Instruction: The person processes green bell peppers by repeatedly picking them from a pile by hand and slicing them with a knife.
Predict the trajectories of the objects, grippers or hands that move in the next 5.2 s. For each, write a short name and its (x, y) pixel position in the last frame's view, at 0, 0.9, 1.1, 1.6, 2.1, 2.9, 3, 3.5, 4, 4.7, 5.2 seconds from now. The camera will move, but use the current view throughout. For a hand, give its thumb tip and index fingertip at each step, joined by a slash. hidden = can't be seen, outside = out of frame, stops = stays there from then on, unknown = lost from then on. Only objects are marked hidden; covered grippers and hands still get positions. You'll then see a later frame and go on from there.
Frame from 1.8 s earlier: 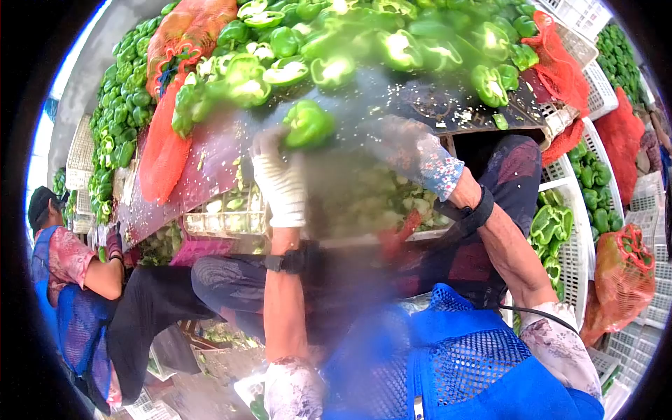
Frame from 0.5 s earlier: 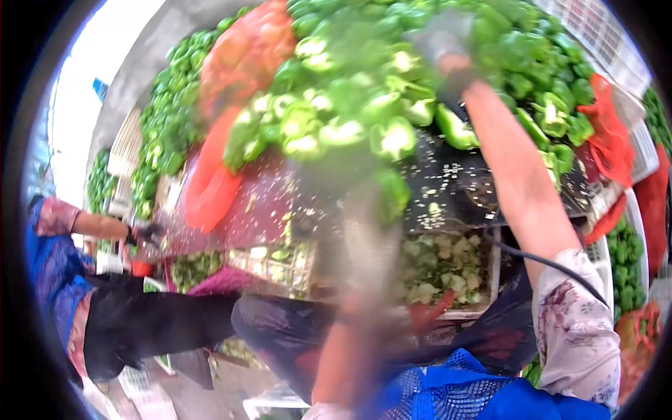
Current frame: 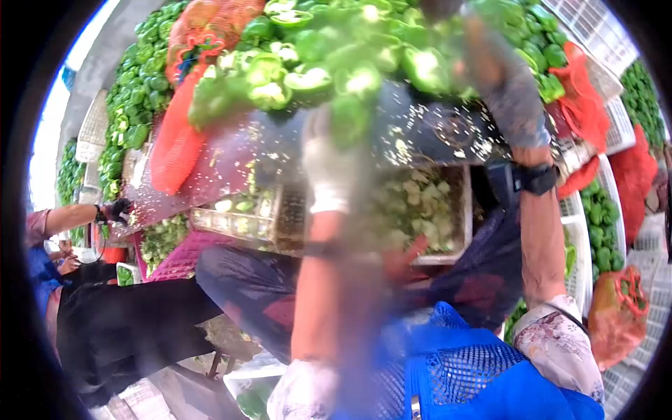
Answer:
cleaver knife: (449, 15) (351, 130) (353, 130) (354, 118) (334, 124) (354, 104) (357, 101) (362, 103) (377, 103) (306, 46) (381, 95)
green bell pepper: (350, 119) (329, 135) (337, 134) (255, 123) (237, 113) (237, 113) (237, 113) (237, 113) (237, 113) hidden hidden
green bell pepper: (258, 31) (258, 31) (258, 31) (258, 31) (258, 31) (258, 31) (258, 31) (258, 31) (256, 25) (304, 145) (351, 130)
left hand: (362, 141)/(330, 104) (334, 144)/(313, 128) (359, 138)/(333, 103) (275, 134)/(250, 117) (227, 67)/(212, 65) (264, 50)/(256, 46) (267, 68)/(262, 62) (254, 23)/(247, 20) (267, 23)/(252, 14) (320, 153)/(289, 120) (323, 132)/(324, 125)
right hand: (470, 47)/(460, 24) (378, 163)/(368, 144) (373, 159)/(372, 140) (395, 146)/(378, 115) (392, 178)/(370, 138) (400, 154)/(387, 114) (403, 149)/(389, 108) (409, 153)/(394, 116) (412, 147)/(401, 108) (320, 51)/(312, 45) (422, 171)/(418, 122)

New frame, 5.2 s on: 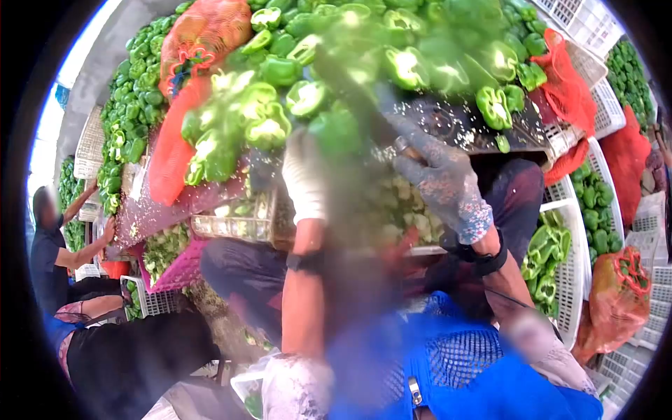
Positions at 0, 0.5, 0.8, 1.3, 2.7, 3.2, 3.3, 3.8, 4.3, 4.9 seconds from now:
cleaver knife: (357, 97) (340, 123) (378, 124) (383, 107) (324, 123) (344, 136) (369, 99) hidden hidden (345, 59)
green bell pepper: (336, 131) (330, 138) (349, 134) (333, 134) (313, 146) (307, 152) (313, 150) hidden hidden hidden
left hand: (310, 135)/(311, 128) (316, 147)/(302, 137) (363, 148)/(331, 114) (234, 99)/(206, 91) (281, 137)/(283, 142) (278, 155)/(282, 159) (290, 153)/(278, 150) (346, 120)/(300, 97) (351, 142)/(314, 109) (346, 134)/(309, 106)
right hand: (401, 163)/(392, 118) (389, 189)/(381, 151) (413, 187)/(411, 146) (417, 175)/(417, 132) (382, 205)/(374, 160) (389, 185)/(380, 164) (422, 175)/(414, 147) (409, 117)/(393, 88) (342, 80)/(347, 62) (357, 76)/(349, 61)

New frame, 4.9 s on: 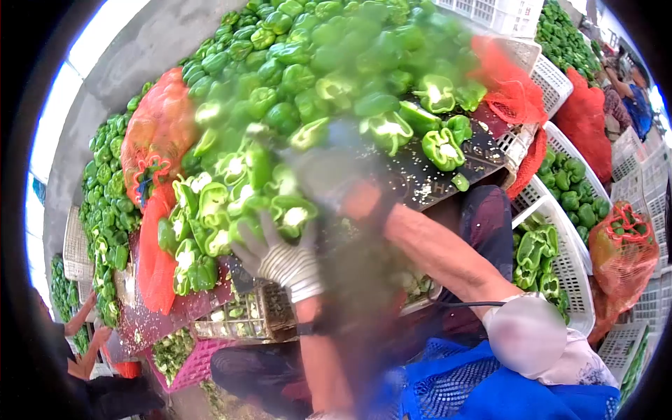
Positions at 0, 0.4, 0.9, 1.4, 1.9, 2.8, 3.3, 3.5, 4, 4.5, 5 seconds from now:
cleaver knife: (286, 155) (372, 104) (397, 106) (423, 108) (447, 112) (481, 101) (430, 128) (403, 142) (442, 127) (442, 120) (444, 119)
left hand: (308, 227)/(266, 213) (305, 230)/(261, 218) (345, 217)/(324, 196) (379, 173)/(376, 138) (391, 171)/(363, 144) (320, 139)/(311, 115) (325, 249)/(285, 226) (322, 226)/(283, 205) (308, 221)/(270, 203) (371, 100)/(356, 83) (260, 100)/(244, 82)
right hand: (301, 170)/(290, 155) (364, 111)/(357, 87) (490, 138)/(487, 114) (377, 154)/(374, 143) (454, 135)/(456, 115) (483, 127)/(488, 111) (460, 135)/(463, 116) (420, 155)/(421, 134) (351, 162)/(353, 140) (427, 156)/(429, 149) (445, 160)/(437, 147)

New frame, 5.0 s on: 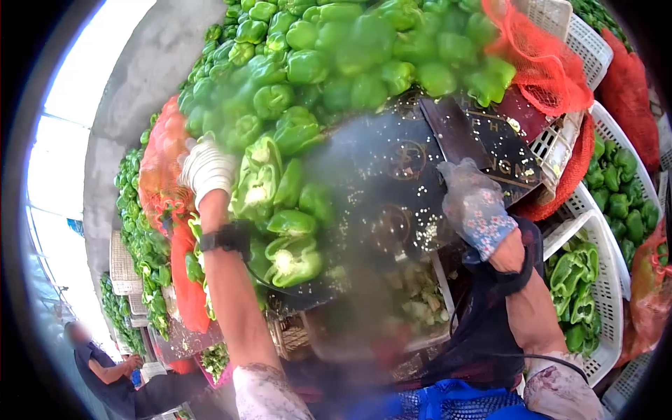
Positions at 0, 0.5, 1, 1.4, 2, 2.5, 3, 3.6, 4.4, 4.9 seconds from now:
cleaver knife: (452, 134) (437, 127) (396, 189) (358, 224) (369, 210) (359, 128) (381, 125) (485, 195) (423, 194) (319, 171)
green bell pepper: hidden (267, 74) (370, 186) (364, 185) (349, 167) hidden hidden hidden hidden hidden
green bell pepper: hidden hidden hidden hidden hidden hidden (358, 162) (426, 189) (374, 188) hidden
left hand: (227, 151)/(208, 135) (293, 83)/(260, 75) (381, 203)/(356, 167) (353, 194)/(340, 171) (346, 189)/(332, 169) (277, 120)/(259, 106) (299, 105)/(291, 95) (391, 156)/(383, 156) (369, 162)/(350, 151) (217, 150)/(192, 137)
right hand: (455, 192)/(446, 172) (461, 174)/(465, 140) (438, 258)/(441, 205) (407, 271)/(394, 222) (396, 239)/(385, 200) (377, 183)/(375, 146) (399, 171)/(398, 121) (480, 248)/(487, 215) (439, 247)/(443, 190) (352, 213)/(342, 167)

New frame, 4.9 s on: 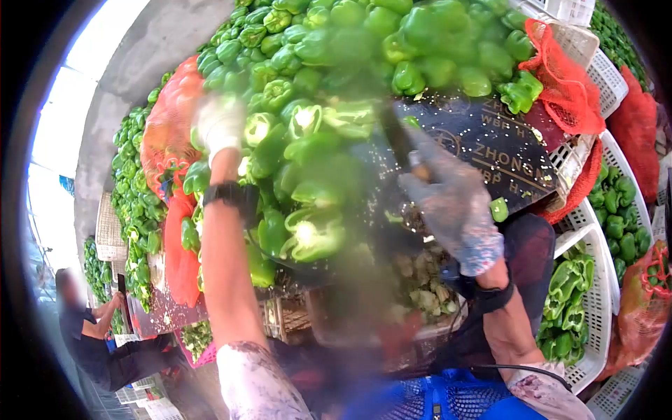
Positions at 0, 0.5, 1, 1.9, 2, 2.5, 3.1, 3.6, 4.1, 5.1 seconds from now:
cleaver knife: (394, 131) (411, 117) (490, 188) (450, 228) (480, 195) (482, 153) (481, 119) (480, 128) (482, 136) (471, 140)
green bell pepper: hidden (268, 87) (419, 186) (384, 206) (388, 198) (259, 129) hidden hidden hidden hidden
left hand: (248, 105)/(222, 88) (273, 90)/(276, 67) (433, 214)/(416, 160) (417, 224)/(375, 177) (422, 219)/(381, 170) (272, 138)/(225, 123) (354, 32)/(335, 30) (393, 114)/(373, 78) (411, 148)/(408, 127) (284, 54)/(281, 57)
right hand: (414, 180)/(413, 134) (436, 173)/(437, 127) (501, 262)/(515, 222) (478, 281)/(474, 241) (482, 249)/(484, 206) (391, 206)/(366, 150) (506, 188)/(509, 149) (490, 182)/(496, 144) (498, 187)/(500, 153) (502, 193)/(501, 160)

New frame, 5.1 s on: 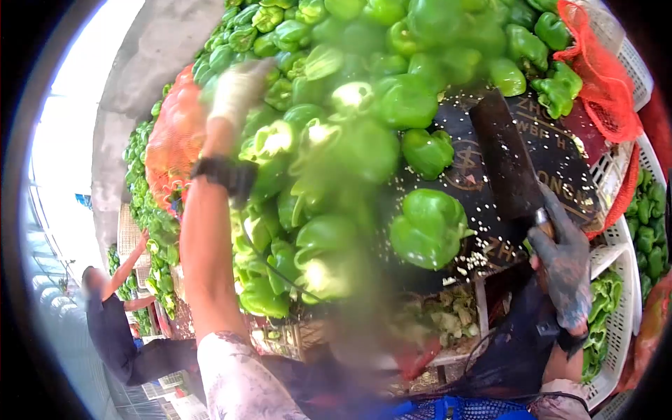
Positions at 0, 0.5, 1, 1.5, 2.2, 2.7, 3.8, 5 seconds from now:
cleaver knife: (506, 163) (509, 164) (541, 155) (614, 213) (584, 220) (485, 68) (468, 144) (506, 330)
small green bell pepper: (427, 152) (427, 152) (427, 152) (525, 154) (502, 139) (271, 55) hidden hidden
left hand: (270, 62)/(270, 64) (251, 76)/(250, 67) (331, 79)/(334, 60) (525, 185)/(527, 141) (518, 180)/(492, 119) (298, 64)/(284, 75) (424, 122)/(399, 72) (400, 256)/(396, 229)
right hand: (539, 237)/(542, 189) (539, 234)/(549, 195) (548, 238)/(565, 180) (586, 286)/(611, 248) (586, 276)/(598, 218) (530, 195)/(541, 108) (486, 172)/(483, 161) (504, 375)/(512, 360)

